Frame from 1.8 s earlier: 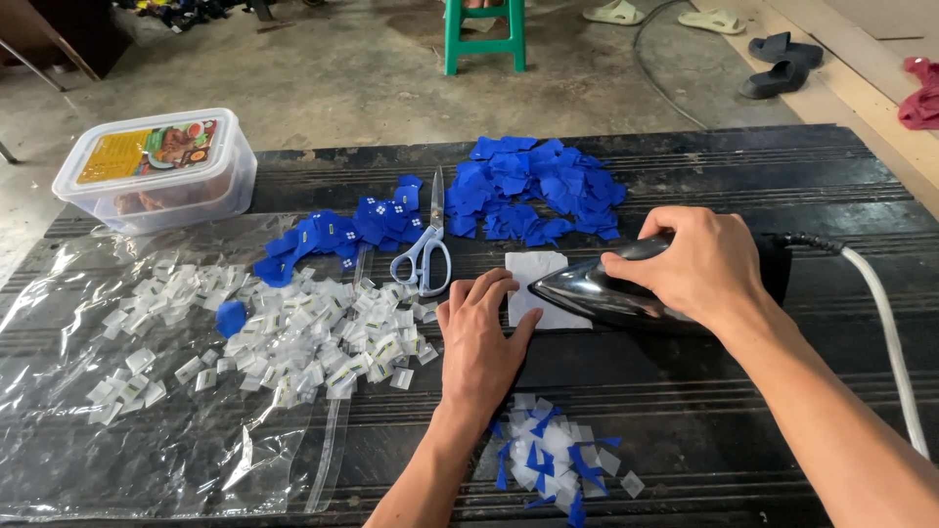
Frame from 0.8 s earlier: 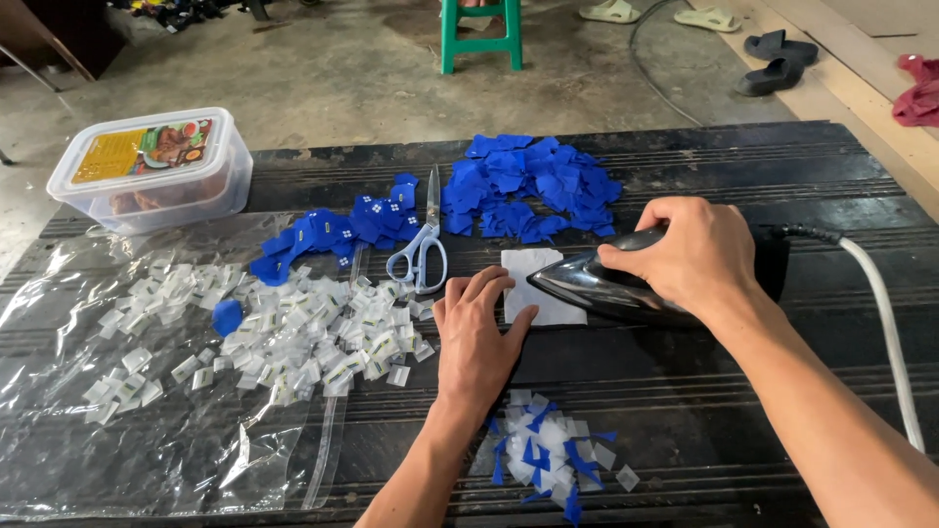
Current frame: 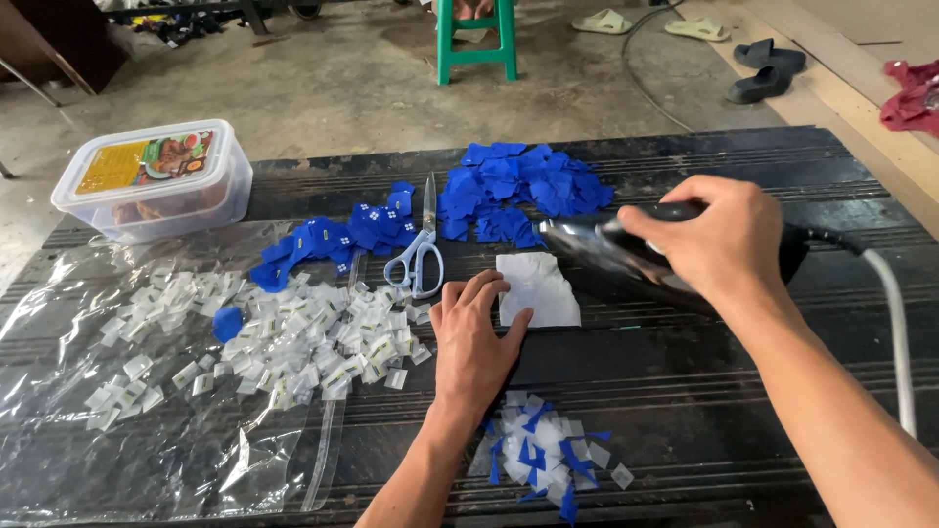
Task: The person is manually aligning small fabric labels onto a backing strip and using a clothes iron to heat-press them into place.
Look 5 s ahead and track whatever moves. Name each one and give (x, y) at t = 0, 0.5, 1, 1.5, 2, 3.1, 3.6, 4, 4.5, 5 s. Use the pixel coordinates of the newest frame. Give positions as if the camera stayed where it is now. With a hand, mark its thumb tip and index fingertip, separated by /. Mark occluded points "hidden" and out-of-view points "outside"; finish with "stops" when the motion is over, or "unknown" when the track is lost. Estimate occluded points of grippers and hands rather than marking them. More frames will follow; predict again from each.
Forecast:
black clothes iron: (668, 258) (659, 201) (686, 204) stops
white paper sheet: (537, 290) (537, 290) (537, 290) (537, 290) (532, 288) (518, 266) (485, 258) (485, 274) (469, 275) (461, 272)
left hand: (527, 313)/(508, 288) (532, 315)/(509, 289) (533, 316)/(509, 288) (537, 339)/(533, 302) (534, 331)/(531, 314) (494, 289)/(496, 283) (467, 285)/(469, 277) (478, 311)/(484, 304) (477, 317)/(470, 307) (475, 316)/(464, 293)
right hand: (622, 211)/(662, 211) (713, 161)/(714, 191) (752, 194)/(736, 210) (751, 254)/(765, 272) (575, 301)/(582, 297) (542, 316)/(534, 310) stops

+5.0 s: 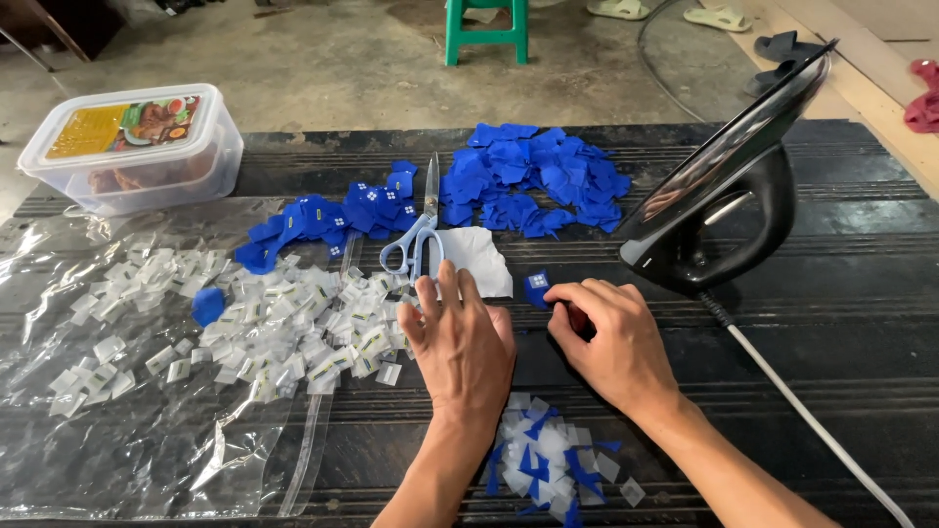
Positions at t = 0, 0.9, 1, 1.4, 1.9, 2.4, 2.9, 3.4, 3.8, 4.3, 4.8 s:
blue fabric piece with white logo: (537, 287) (538, 290) (537, 289) (535, 299) (520, 296) (519, 300) (522, 301) (526, 302) (525, 305) (522, 289) hidden
clear label backing film: (538, 280) (538, 280) (538, 280) (539, 294) (536, 330) (564, 416) hidden hidden hidden hidden hidden
left hand: (478, 309)/(467, 283) (531, 304)/(531, 256) (531, 299)/(531, 257) (529, 298)/(533, 257) (518, 293)/(513, 259) (516, 295)/(513, 262) (519, 294)/(514, 260) (522, 295)/(517, 258) (522, 292)/(507, 256) (512, 285)/(497, 255) (383, 190)/(386, 178)
right hand: (554, 307)/(543, 301) (545, 305)/(549, 278) (544, 305)/(547, 279) (547, 297)/(545, 286) (537, 322)/(537, 331) (551, 402)/(564, 413) (546, 381)/(548, 379) (561, 311)/(563, 320) (535, 305)/(542, 267) (536, 283)/(542, 275) (539, 292)/(537, 291)

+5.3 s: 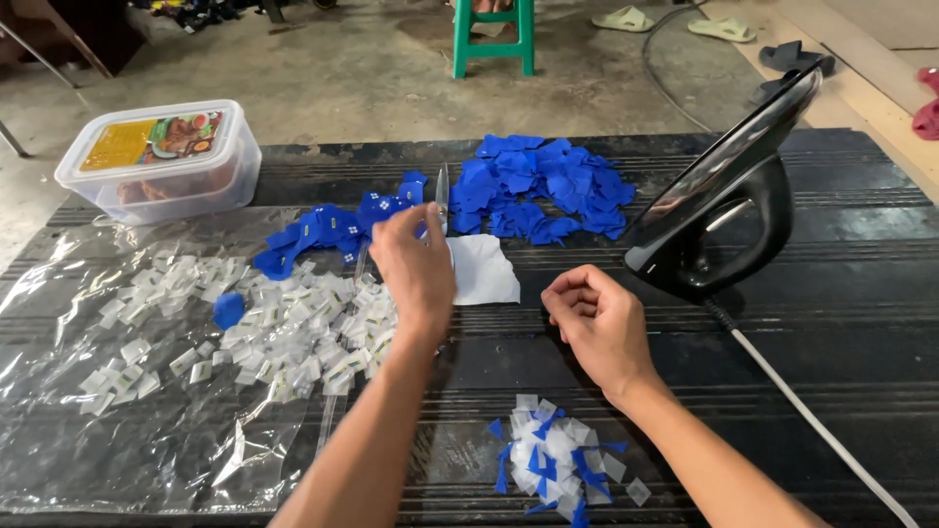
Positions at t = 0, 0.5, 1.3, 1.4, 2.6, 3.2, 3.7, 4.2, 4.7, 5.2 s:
plain blue fabric piece: hidden hidden (541, 259) (544, 262) (548, 278) (549, 278) (554, 284) (554, 280) (552, 282) (557, 275)
small blue fabric patch: hidden (551, 229) (555, 246) stops
left hand: (433, 209)/(437, 211) (517, 304)/(524, 286) (515, 309)/(533, 277) (512, 310)/(537, 275) (532, 317)/(550, 301) (531, 315)/(547, 297) (529, 316)/(543, 292) (531, 322)/(550, 301) (532, 323)/(546, 303) (535, 301)/(546, 269)
right hand: (547, 298)/(546, 296) (554, 291)/(542, 279) (549, 284)/(540, 275) (553, 290)/(540, 284) (557, 275)/(557, 273) (554, 280)/(556, 279) (572, 272)/(573, 276) (562, 274)/(563, 268) (564, 282)/(562, 276) (568, 266)/(567, 260)

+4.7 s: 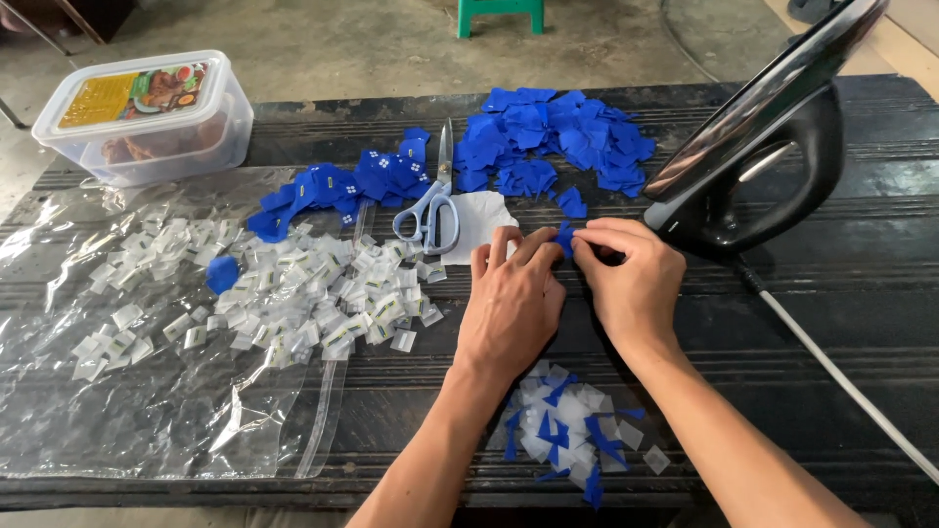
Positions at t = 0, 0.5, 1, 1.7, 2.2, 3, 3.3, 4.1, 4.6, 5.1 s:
plain blue fabric piece: (565, 239) (572, 229) (528, 222) (517, 240) (532, 246) (540, 252) (542, 243) (552, 244) stops
thin blue fabric scrap: hidden hidden (551, 242) (553, 276) (555, 300) (569, 380) stops
left hand: (543, 283)/(558, 261) (546, 258)/(559, 223) (518, 239)/(520, 228) (503, 235)/(508, 226) (522, 241)/(530, 231) (535, 247)/(542, 235) (536, 251)/(541, 231) (548, 255)/(549, 254) (547, 265)/(550, 265) (545, 264)/(546, 267)
right hand: (577, 240)/(576, 233) (583, 219)/(583, 212) (578, 221)/(569, 210) (544, 247)/(544, 234) (559, 301)/(549, 293) (575, 416)/(562, 387) (578, 414)/(560, 384) (554, 247)/(562, 229) (559, 255)/(559, 236) (558, 253)/(559, 239)

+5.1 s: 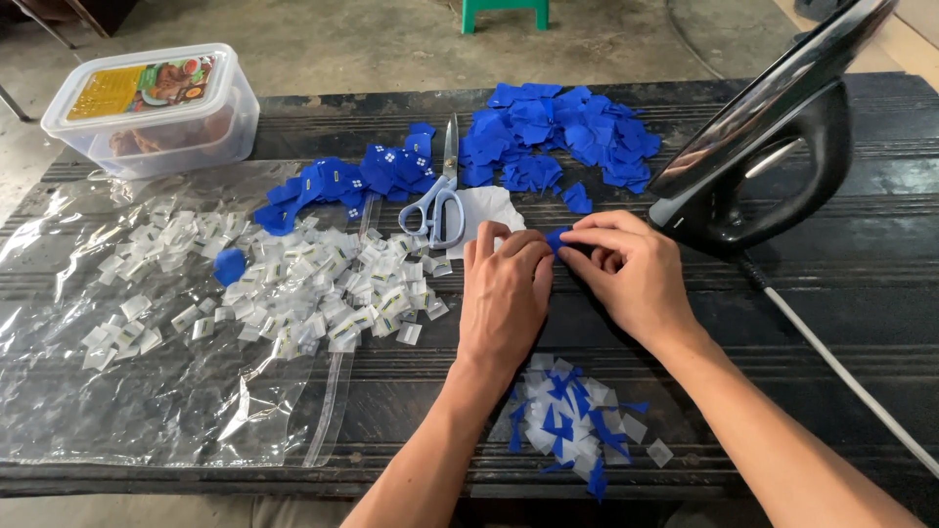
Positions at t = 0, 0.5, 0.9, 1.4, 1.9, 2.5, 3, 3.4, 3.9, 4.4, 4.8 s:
clear label with white logo: hidden hidden hidden (375, 290) (361, 252) (558, 236) (570, 232) (567, 232) (568, 235) (564, 230) (560, 232)
left hand: (550, 259)/(551, 262) (557, 257)/(558, 257) (399, 271)/(408, 254) (368, 296)/(373, 288) (363, 271)/(358, 236) (556, 236)/(518, 178) (576, 237)/(544, 194) (560, 233)/(523, 189) (559, 238)/(526, 193) (556, 257)/(535, 213) (553, 261)/(532, 216)

